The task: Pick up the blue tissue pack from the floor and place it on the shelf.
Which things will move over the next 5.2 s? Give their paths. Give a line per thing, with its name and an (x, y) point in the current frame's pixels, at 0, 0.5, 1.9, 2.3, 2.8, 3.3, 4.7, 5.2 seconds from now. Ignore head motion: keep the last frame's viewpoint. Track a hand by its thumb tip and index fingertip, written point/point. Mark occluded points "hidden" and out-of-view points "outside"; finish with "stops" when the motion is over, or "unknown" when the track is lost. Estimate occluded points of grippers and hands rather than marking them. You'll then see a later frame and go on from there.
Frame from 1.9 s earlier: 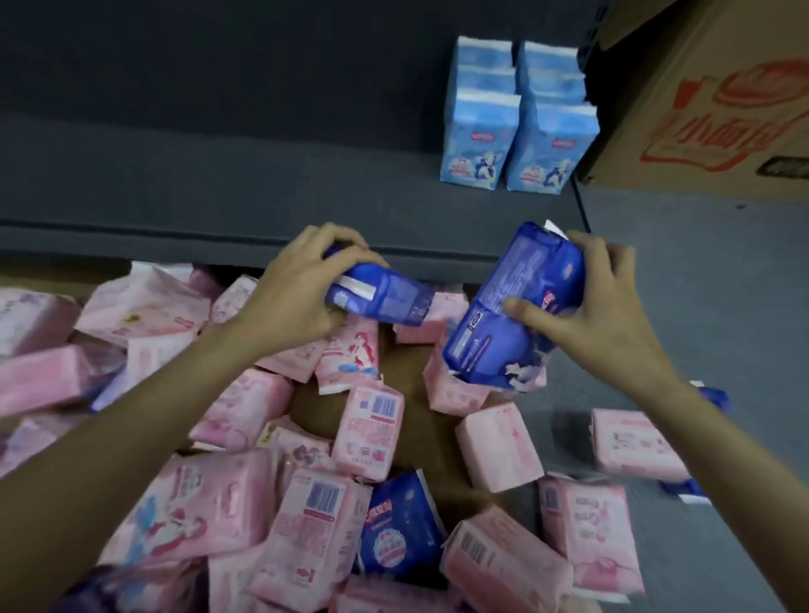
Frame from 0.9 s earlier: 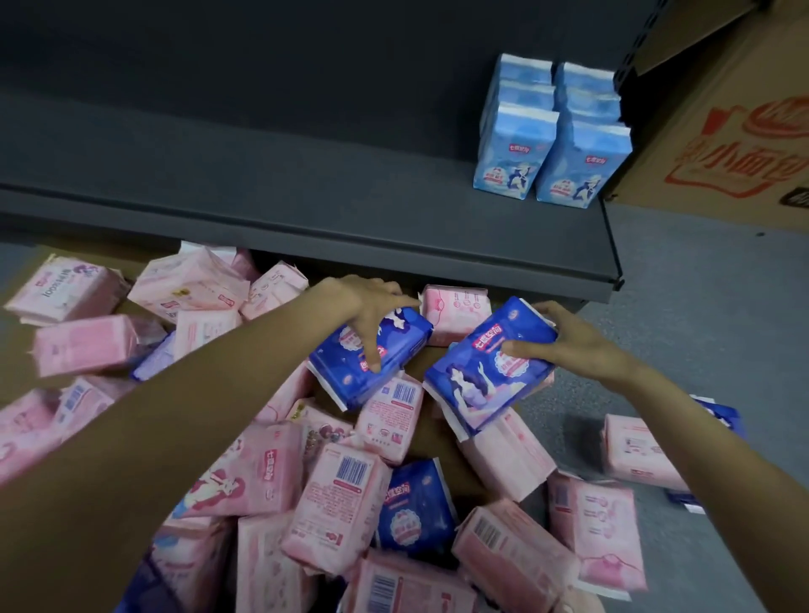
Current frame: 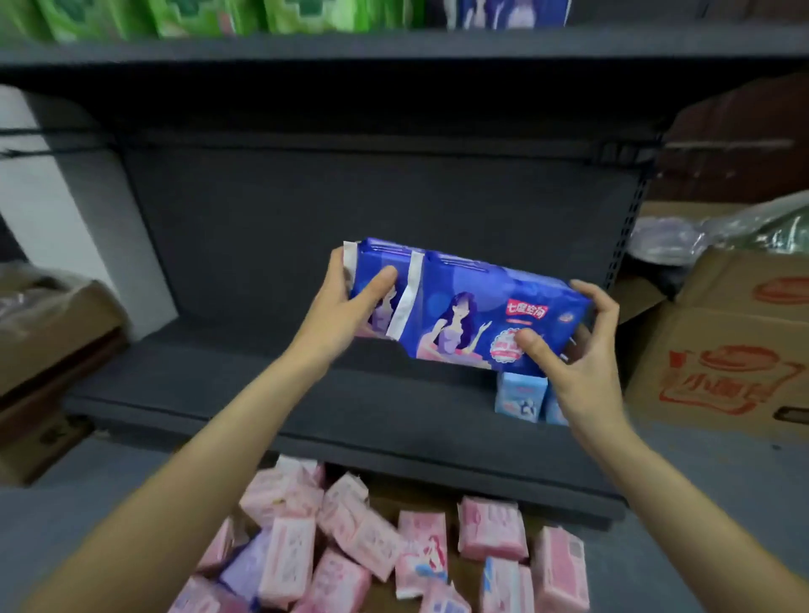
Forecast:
dark blue tissue pack: (383, 288) outside hidden hidden hidden hidden hidden hidden
dark blue tissue pack: (493, 316) outside outside outside stops
dark blue tissue pack: outside outside outside outside outside outside (515, 560) (524, 563)
dark blue tissue pack: outside outside outside outside outside outside outside (425, 562)
left hand: (390, 266)/(380, 258) outside outside (564, 84)/(566, 88) (605, 538)/(608, 504) (589, 574)/(583, 534) outside (422, 539)/(400, 509)
right hand: (522, 336)/(566, 288) outside outside (595, 119)/(588, 116) (737, 604)/(722, 579) outside (527, 608)/(528, 513) (516, 590)/(529, 523)

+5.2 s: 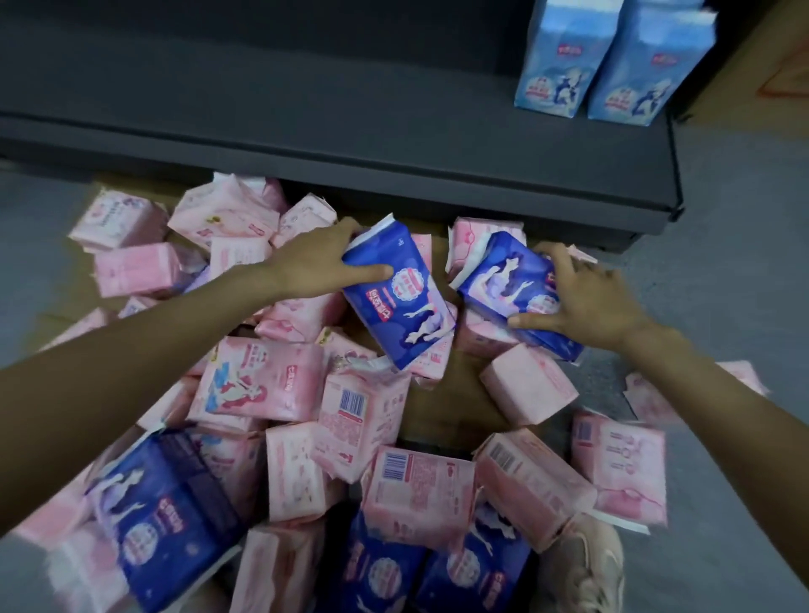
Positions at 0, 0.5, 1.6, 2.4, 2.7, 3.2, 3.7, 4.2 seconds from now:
dark blue tissue pack: (521, 293) (520, 296) (491, 259) hidden hidden hidden hidden hidden
dark blue tissue pack: (397, 293) (400, 273) (444, 206) hidden hidden hidden hidden hidden
left hand: (392, 269)/(368, 240) (385, 263)/(319, 228) (402, 255)/(427, 189) unknown
right hand: (505, 319)/(535, 253) (520, 310)/(544, 243) (520, 294)/(513, 223) unknown

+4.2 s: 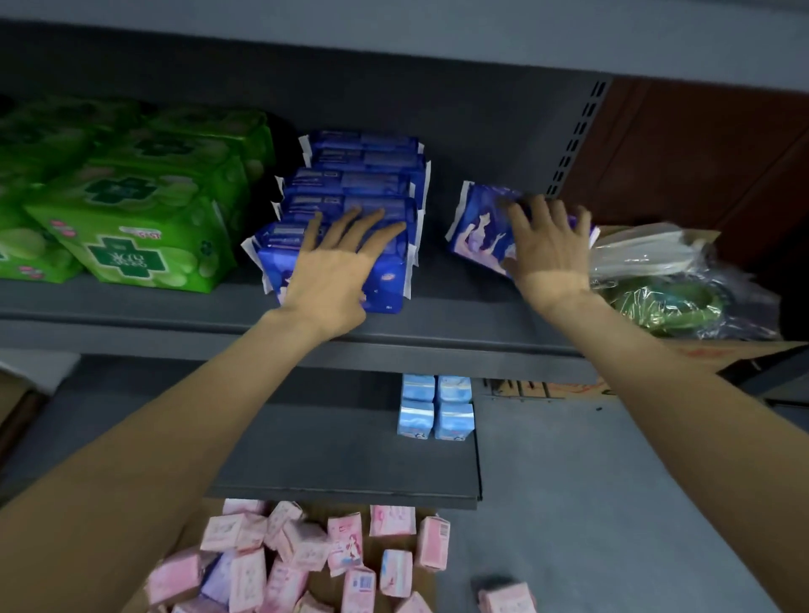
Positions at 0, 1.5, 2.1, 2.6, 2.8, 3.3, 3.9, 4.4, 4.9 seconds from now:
dark blue tissue pack: (512, 230) hidden hidden hidden hidden hidden hidden (486, 218) (486, 218)
dark blue tissue pack: (335, 265) (316, 287) stops
dark blue tissue pack: outside outside outside outside outside outside outside outside (243, 581)
left hand: (355, 293)/(395, 213) outside outside outside outside outside outside outside/(268, 585) (264, 600)/(264, 536)
right hand: (515, 262)/(512, 205) outside outside outside outside outside outside outside outside

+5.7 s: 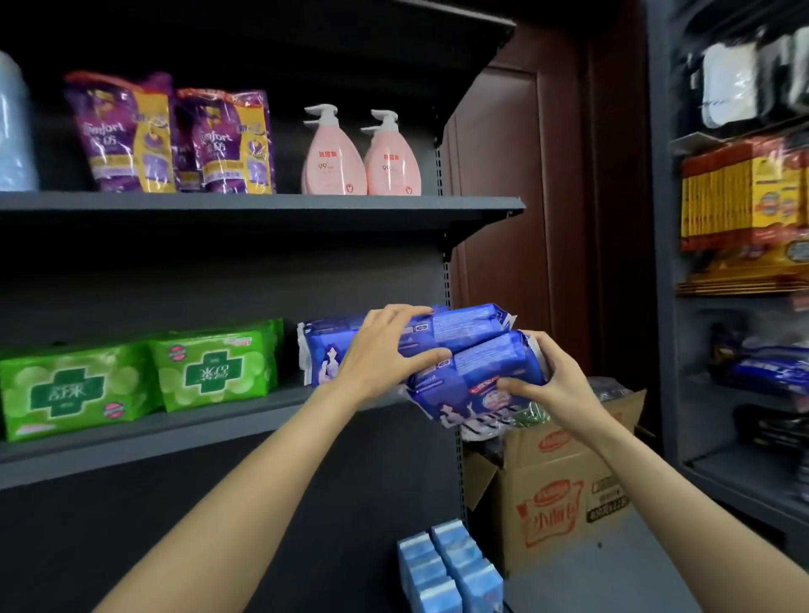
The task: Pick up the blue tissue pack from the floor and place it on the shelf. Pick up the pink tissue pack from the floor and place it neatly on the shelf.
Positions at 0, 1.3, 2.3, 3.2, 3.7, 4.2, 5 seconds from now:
dark blue tissue pack: (478, 379) (449, 333) (436, 334) stops
left hand: (446, 350)/(430, 308) (436, 343)/(429, 324) (419, 351)/(418, 345) outside outside outside outside
right hand: (500, 391)/(508, 346) (451, 343)/(446, 307) (456, 367)/(455, 366) outside outside outside outside

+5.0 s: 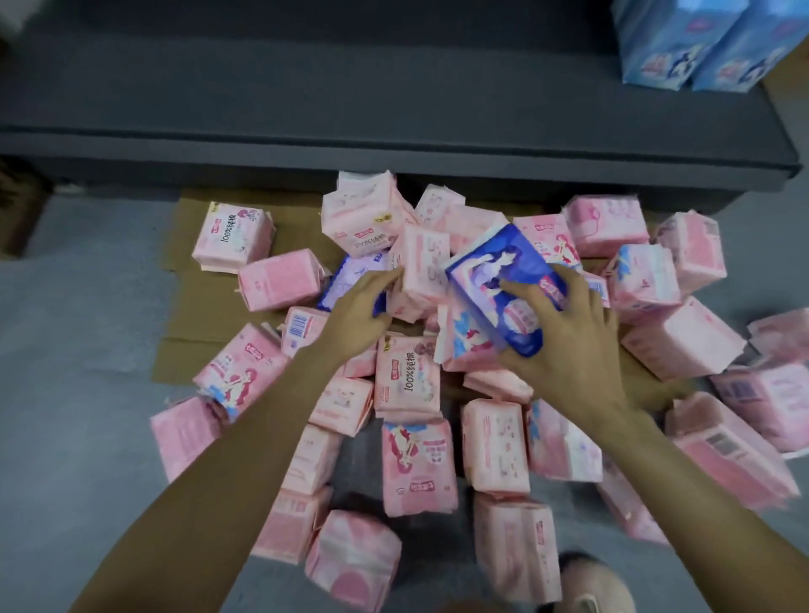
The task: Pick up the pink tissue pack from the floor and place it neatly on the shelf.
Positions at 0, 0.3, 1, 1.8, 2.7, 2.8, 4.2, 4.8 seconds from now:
dark blue tissue pack: (508, 286) (468, 244) (496, 243) (506, 300) hidden hidden hidden hidden
dark blue tissue pack: (354, 281) (364, 272) (356, 277) (372, 306) hidden hidden hidden hidden
left hand: (376, 318)/(395, 270) (380, 290)/(393, 267) (360, 269)/(335, 248) (396, 295)/(356, 263) unknown
right hand: (499, 349)/(505, 283) (459, 293)/(468, 233) (482, 292)/(509, 226) (499, 321)/(542, 280) unknown

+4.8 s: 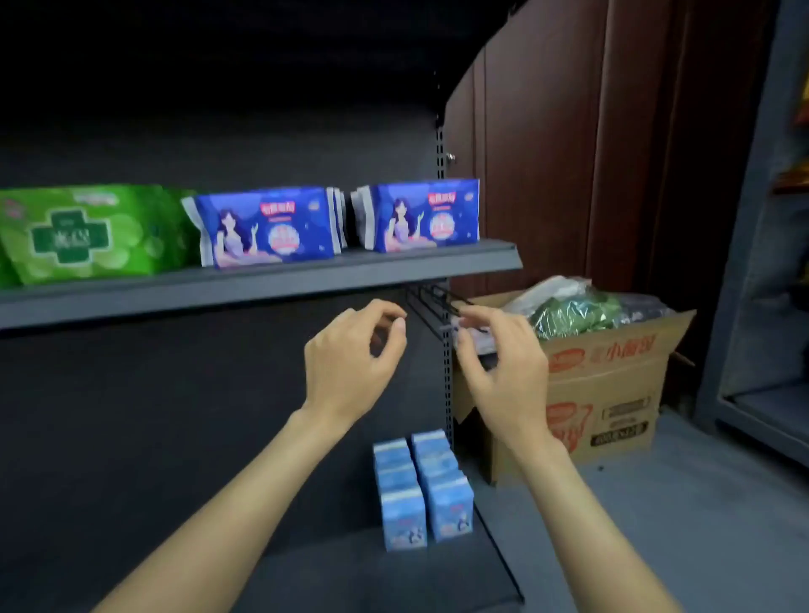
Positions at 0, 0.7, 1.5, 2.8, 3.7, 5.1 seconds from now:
pale pink tissue pack: outside outside outside outside outside (279, 504)
pale pink tissue pack: outside outside outside outside outside (345, 489)
left hand: (396, 317)/(401, 312) outside outside outside outside (286, 511)/(290, 478)
right hand: (465, 328)/(461, 308) outside outside outside outside (343, 492)/(326, 468)

